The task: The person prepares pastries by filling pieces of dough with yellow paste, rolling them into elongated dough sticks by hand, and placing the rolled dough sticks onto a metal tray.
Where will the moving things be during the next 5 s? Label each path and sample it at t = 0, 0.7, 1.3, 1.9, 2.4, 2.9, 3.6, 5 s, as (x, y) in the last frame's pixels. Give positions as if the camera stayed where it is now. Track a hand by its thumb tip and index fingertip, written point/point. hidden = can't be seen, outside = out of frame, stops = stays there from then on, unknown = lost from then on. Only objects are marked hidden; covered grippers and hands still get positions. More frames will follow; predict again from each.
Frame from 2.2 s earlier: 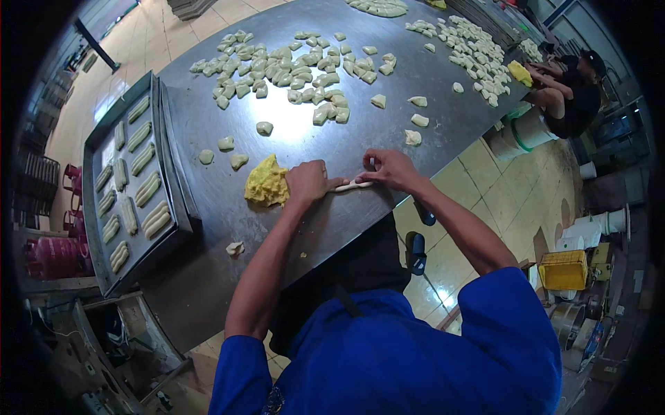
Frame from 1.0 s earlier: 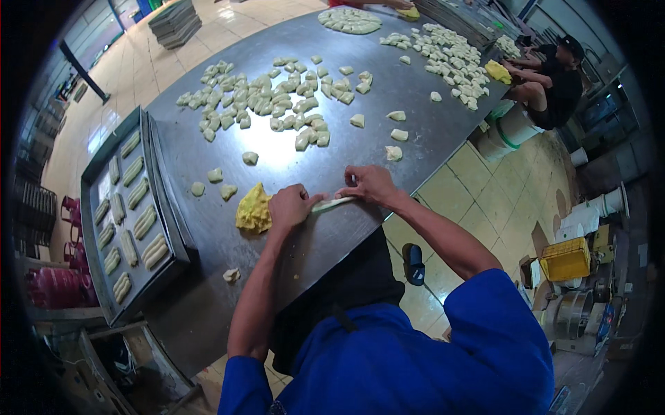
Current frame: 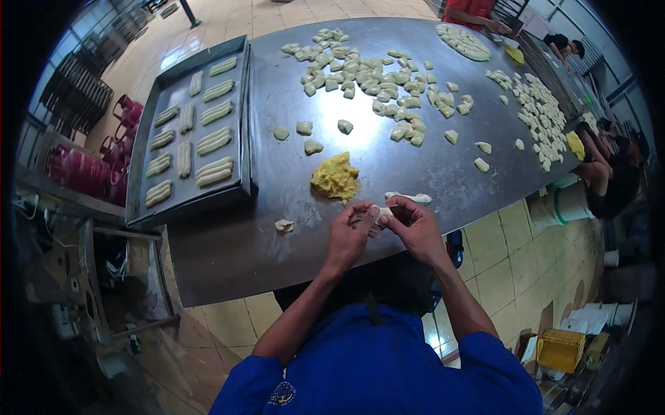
pale dough piece: (380, 216) (352, 171) (352, 193) (364, 201) (399, 178) (402, 184) (405, 181) (404, 175)
left hand: (375, 216)/(374, 202) (303, 248)/(299, 235) (318, 219)/(326, 214) (357, 194)/(356, 183) (395, 174)/(388, 169) (398, 177)/(378, 173) (399, 178)/(369, 172) (397, 170)/(372, 168)
right hand: (383, 217)/(381, 206) (352, 176)/(354, 155) (363, 189)/(354, 185) (366, 201)/(363, 194) (398, 177)/(405, 173) (411, 179)/(426, 174) (404, 175)/(421, 170) (405, 170)/(422, 167)

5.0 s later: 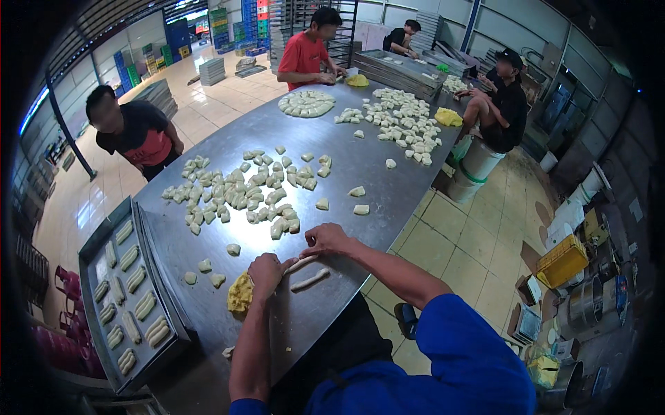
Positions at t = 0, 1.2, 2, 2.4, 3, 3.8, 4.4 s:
pale dough piece: (300, 265) (308, 265) (301, 266) (309, 278) stops
pale dough piece: (356, 191) (356, 191) (356, 191) (356, 191) (356, 191) (357, 195) (283, 322)
left hand: (296, 262)/(277, 271) (299, 263)/(281, 267) (287, 275)/(288, 263) (301, 295)/(299, 279) (304, 297)/(298, 275) (311, 315)/(301, 296) (286, 325)/(284, 317)
right hand: (302, 258)/(316, 246) (310, 255)/(323, 246) (318, 259)/(315, 257) (330, 273)/(323, 270) (329, 279)/(320, 265) (357, 193)/(366, 193) (293, 324)/(286, 314)

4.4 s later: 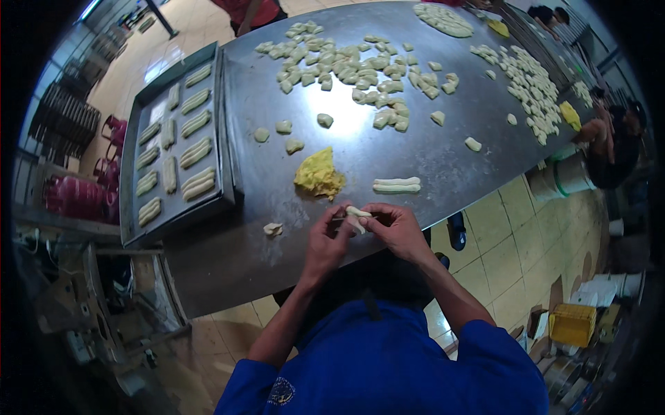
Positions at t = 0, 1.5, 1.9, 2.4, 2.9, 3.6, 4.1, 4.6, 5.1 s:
pale dough piece: (356, 217) (332, 216) (334, 214) (378, 179) (402, 167) (407, 170) (408, 165) stops
left hand: (353, 221)/(355, 211) (318, 206)/(340, 202) (331, 204)/(336, 196) (376, 172)/(374, 172) (386, 165)/(372, 159) (392, 166)/(367, 162) (394, 164)/(368, 161) (392, 161)/(367, 159) (391, 159)/(364, 157)
right hand: (362, 223)/(357, 208) (357, 204)/(347, 204) (353, 203)/(347, 198) (383, 174)/(381, 162) (410, 164)/(425, 153) (400, 165)/(416, 154) (402, 161)/(416, 152) (401, 157)/(415, 150) (398, 157)/(414, 153)

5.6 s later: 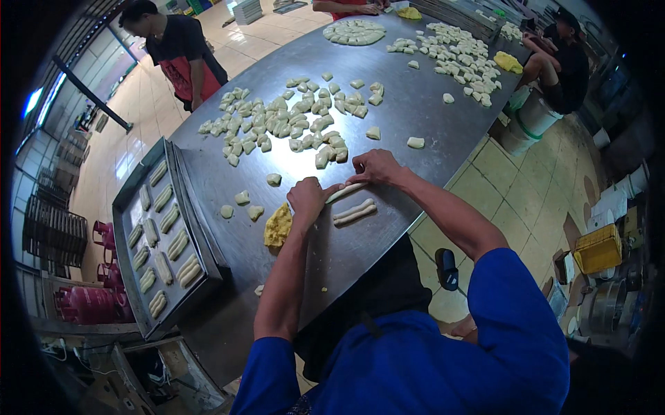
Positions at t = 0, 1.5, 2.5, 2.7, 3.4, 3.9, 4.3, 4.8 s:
pale dough stick: (355, 216) (359, 213) (354, 201) (313, 203) (122, 194) (138, 207) (132, 213) (133, 213)
pale dough piece: (353, 210) (357, 208) (351, 196) (305, 198) (121, 193) (137, 204) (131, 210) (132, 211)
pale dough piece: (346, 191) (353, 203) (344, 193) (292, 192) (118, 196) (135, 203) (128, 209) (130, 209)
left hand: (340, 186)/(317, 193) (340, 217)/(339, 200) (353, 213)/(340, 198) (315, 225)/(286, 212) (249, 340)/(244, 339) (240, 340)/(239, 340) stops
right hand: (347, 181)/(363, 172) (377, 196)/(366, 191) (350, 192)/(348, 187) (307, 185)/(305, 174) (116, 180)/(119, 182) (133, 189)/(138, 188) (132, 201)/(122, 205) (142, 195)/(133, 200)

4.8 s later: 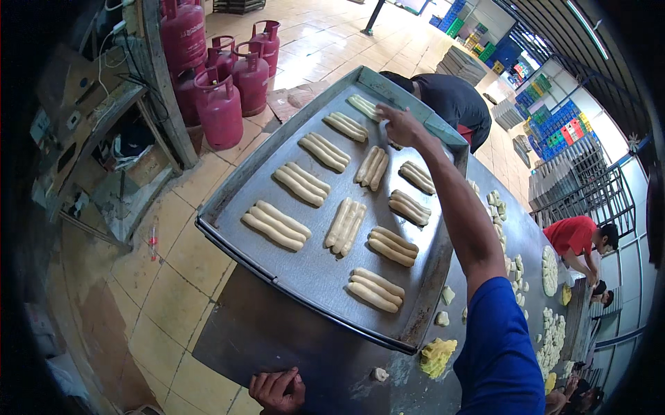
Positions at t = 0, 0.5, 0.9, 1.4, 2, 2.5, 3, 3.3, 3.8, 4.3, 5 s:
pale dough piece: (368, 103) (369, 105) (369, 105) (369, 105) (362, 99) hidden hidden hidden (379, 111) stops
pale dough piece: hidden hidden hidden hidden hidden hidden hidden hidden hidden (474, 257) (415, 407)
left hand: (296, 376)/(294, 370) (296, 377)/(293, 372) (297, 376)/(293, 372) (297, 376)/(295, 372) (298, 379)/(293, 375) (297, 376)/(295, 372) (298, 376)/(296, 372) (295, 375)/(294, 372) (291, 361)/(289, 357) (284, 359)/(282, 354) (414, 403)/(417, 392)
right hand: (392, 123)/(377, 105) (395, 118)/(388, 107) (396, 123)/(385, 115) (387, 115)/(372, 101) (366, 103)/(348, 93) (347, 119)/(330, 110) (342, 109)/(336, 104) (352, 109)/(339, 92) (555, 260)/(551, 249) (471, 261)/(477, 258) (419, 412)/(418, 400)

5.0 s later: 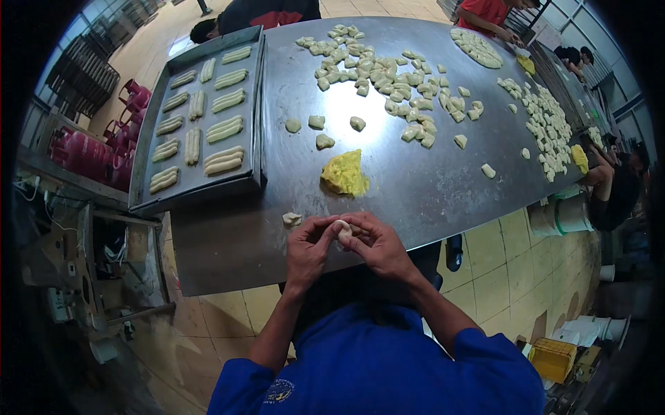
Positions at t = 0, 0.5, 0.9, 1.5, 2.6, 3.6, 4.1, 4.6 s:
pale dough piece: (343, 232) (364, 202) (357, 188) (354, 208) (381, 218) (407, 215) (403, 215) (411, 214)
left hand: (338, 229)/(337, 217) (323, 243)/(317, 222) (311, 242)/(310, 232) (326, 227)/(335, 222) (379, 211)/(382, 210) (404, 207)/(387, 202) (407, 211)/(383, 202) (408, 211)/(382, 199)
right hand: (344, 235)/(337, 223) (358, 211)/(361, 195) (350, 192)/(364, 171) (364, 208)/(358, 201) (389, 220)/(387, 206) (414, 211)/(427, 200) (416, 215)/(429, 204) (418, 209)/(431, 203)

